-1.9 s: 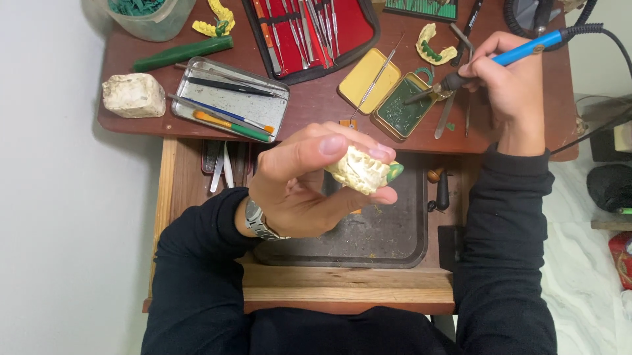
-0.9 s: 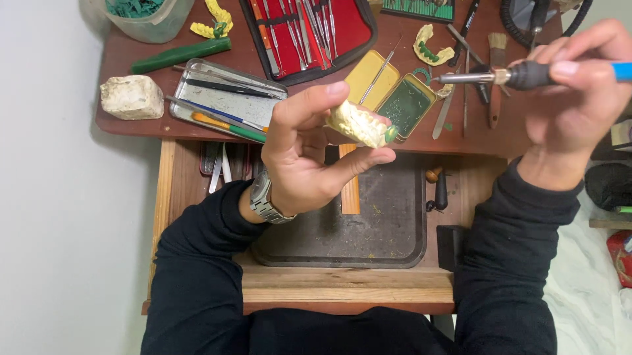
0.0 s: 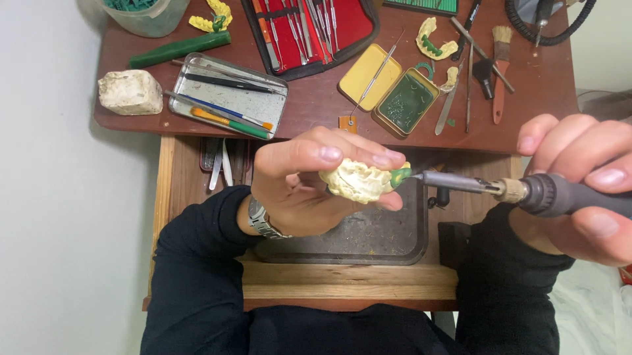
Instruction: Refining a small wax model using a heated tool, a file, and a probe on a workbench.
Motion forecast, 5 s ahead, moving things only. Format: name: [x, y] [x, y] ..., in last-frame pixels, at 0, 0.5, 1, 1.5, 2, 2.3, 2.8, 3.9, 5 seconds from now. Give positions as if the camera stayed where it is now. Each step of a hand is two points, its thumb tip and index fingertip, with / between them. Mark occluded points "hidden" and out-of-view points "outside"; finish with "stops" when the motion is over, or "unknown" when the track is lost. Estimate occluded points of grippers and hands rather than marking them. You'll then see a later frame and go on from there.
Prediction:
blue-handled soldering iron: [533, 193] [527, 197] [528, 198] [527, 195] [529, 197] [528, 199] [530, 197] [530, 194] [551, 191]
small green wax tooth model: [399, 177] [396, 181] [396, 182] [396, 181] [397, 182] [396, 182] [398, 182] [398, 182] [397, 191]
left hand: [385, 204]/[329, 160] [383, 205]/[325, 169] [385, 208]/[327, 165] [386, 209]/[325, 167] [384, 211]/[331, 165] [385, 211]/[328, 166] [385, 211]/[330, 166] [387, 211]/[330, 166] [383, 218]/[340, 124]
right hand: [597, 225]/[602, 180] [586, 232]/[596, 187] [583, 232]/[594, 187] [582, 226]/[593, 185] [585, 231]/[591, 186] [584, 231]/[590, 189] [587, 229]/[594, 187] [585, 226]/[595, 185] [614, 226]/[615, 182]

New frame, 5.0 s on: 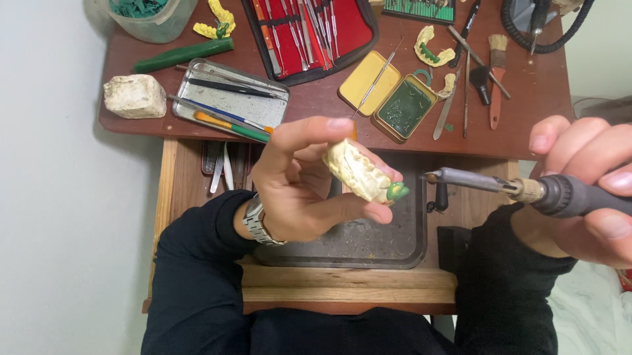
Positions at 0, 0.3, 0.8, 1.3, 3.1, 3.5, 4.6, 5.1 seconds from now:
pale yellow plaster dental cast: [359, 174] [364, 168] [367, 166] [364, 196] [354, 222] [360, 216] [360, 205] [351, 199]
blue-handled soldering iron: [548, 193] [551, 195] [553, 194] [560, 181] [557, 177] stops
small green wax tooth model: [397, 192] [396, 200] [394, 203] [397, 189] [386, 210] [389, 226] [387, 210] [390, 201]
left hand: [384, 219]/[343, 126] [375, 228]/[360, 112] [367, 229]/[371, 106] [369, 204]/[342, 184] [351, 300]/[342, 280] [319, 253]/[358, 189] [335, 239]/[347, 174] [381, 211]/[311, 179]
right hand: [610, 228]/[611, 184] [612, 228]/[615, 187] [617, 225]/[617, 184] [623, 209]/[619, 176] [614, 211]/[616, 171] stops

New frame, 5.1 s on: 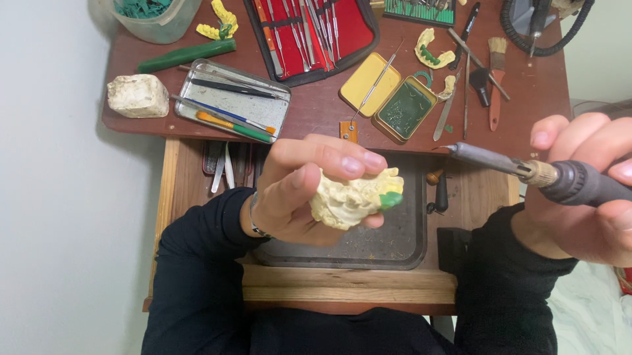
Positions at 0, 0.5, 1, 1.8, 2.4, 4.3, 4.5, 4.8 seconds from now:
pale yellow plaster dental cast: [352, 198] [361, 192] [359, 163] [371, 152] [376, 138] [420, 159] [427, 175] [429, 176]
blue-handled soldering iron: [556, 178] [611, 128] outside hidden hidden hidden hidden hidden
small green wax tooth model: [390, 200] [401, 191] [401, 170] [411, 161] [408, 150] [400, 191] [412, 209] [413, 212]
flat steel scalpel-like carving tool: [446, 106] [446, 106] [446, 106] [446, 106] [446, 106] [599, 188] [541, 252] [534, 247]
left hand: [381, 211]/[312, 178] [389, 212]/[329, 154] [386, 182]/[335, 120] [394, 174]/[358, 111] [391, 161]/[369, 93] [398, 210]/[426, 106] [408, 224]/[435, 136] [407, 227]/[434, 143]
right hand: [614, 214]/[616, 173] outside/[616, 149] [615, 190]/[617, 186] [472, 179]/[476, 179] [534, 204]/[542, 206] [590, 205]/[561, 183] [474, 262]/[496, 252] [467, 253]/[490, 242]

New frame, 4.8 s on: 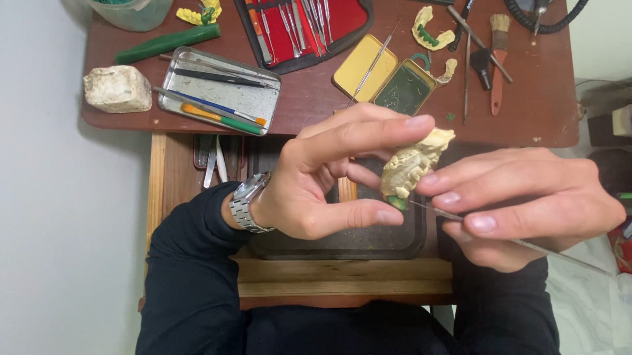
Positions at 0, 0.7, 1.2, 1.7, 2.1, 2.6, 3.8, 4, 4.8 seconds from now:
pale yellow plaster dental cast: [413, 164] [417, 177] [417, 180] [415, 173] [417, 173] [418, 174] [386, 133] [387, 130] [392, 128]
small green wax tooth model: [397, 202] [402, 213] [401, 215] [397, 211] [396, 211] [394, 211] [383, 173] [383, 169] [391, 167]
flat steel scalpel-like carving tool: [513, 240] [503, 244] [504, 246] [489, 244] [473, 247] [472, 250] [585, 117] [588, 79] [456, 80]
left hand: [392, 218]/[416, 128] [397, 232]/[424, 140] [397, 234]/[426, 144] [395, 230]/[424, 138] [392, 235]/[429, 131] [389, 232]/[432, 132] [386, 189]/[383, 100] [387, 184]/[384, 95] [395, 186]/[388, 88]
right hand: [454, 243]/[478, 231] [450, 239]/[467, 237] [450, 238]/[464, 239] [440, 239]/[454, 235] [433, 244]/[446, 239] [428, 248]/[448, 244] [549, 98]/[577, 96] [531, 49]/[552, 43] [474, 62]/[464, 53]

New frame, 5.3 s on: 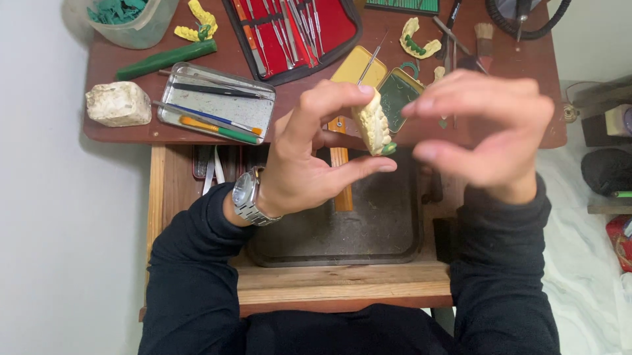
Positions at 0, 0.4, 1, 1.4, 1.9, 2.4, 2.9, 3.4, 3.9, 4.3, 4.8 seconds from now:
pale yellow plaster dental cast: [373, 122] [390, 143] [391, 149] [388, 147] [351, 105] [329, 105] [322, 93] [319, 94] [314, 100] [309, 108] [309, 108]
small green wax tooth model: [389, 149] [395, 162] [402, 167] [401, 170] [312, 216] [312, 216] [325, 215] [342, 214] [366, 213] [395, 174] [390, 182]
left hand: [389, 168]/[365, 93] [385, 164]/[387, 129] [392, 171]/[390, 132] [397, 173]/[381, 127] [340, 133]/[374, 63] [316, 104]/[319, 98] [306, 98]/[304, 101] [322, 100]/[317, 76] [369, 199]/[379, 155] [393, 186]/[392, 170] [389, 195]/[385, 177]
right hand: [418, 137]/[427, 100] [387, 169]/[408, 161] [389, 172]/[412, 162] [397, 179]/[425, 160] [409, 198]/[405, 186] [331, 232]/[318, 219] [327, 215]/[317, 211] [319, 227]/[318, 223] [372, 213]/[371, 205] [399, 172]/[407, 156] [398, 176]/[407, 166]

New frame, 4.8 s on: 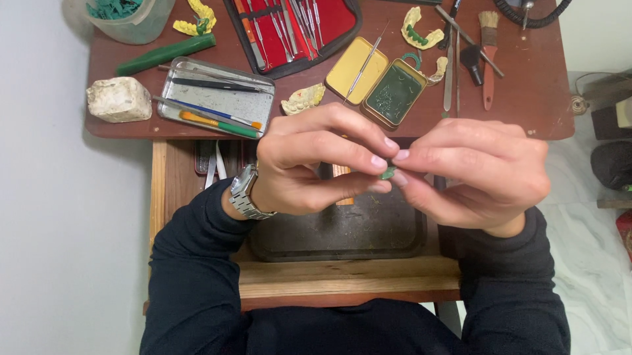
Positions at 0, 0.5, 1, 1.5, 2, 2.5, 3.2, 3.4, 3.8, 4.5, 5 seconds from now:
small green wax tooth model: [387, 174] [382, 177] [362, 128] [359, 132] [371, 151] [336, 125] [239, 95] [235, 81] [168, 68] [226, 78] [351, 129]
thin round needle file: [458, 75] [458, 75] [458, 75] [458, 75] [458, 75] [458, 75] [458, 75] [458, 75] [458, 75] [458, 75] [510, 55]
left hand: [386, 186]/[381, 167] [383, 194]/[373, 169] [350, 139]/[355, 122] [362, 151]/[354, 120] [372, 169]/[361, 143] [341, 150]/[319, 121] [241, 117]/[204, 88] [236, 108]/[195, 57] [182, 99]/[123, 63] [232, 104]/[187, 76] [358, 151]/[339, 125]
right hand: [396, 167]/[404, 156] [393, 173]/[407, 161] [464, 84]/[460, 71] [489, 46]/[493, 38] [477, 39]/[484, 29] [481, 29]/[487, 19] [408, 50]/[409, 28] [443, 33]/[446, 13] [513, 20]/[518, 4] [468, 75]/[476, 69] [513, 55]/[519, 55]

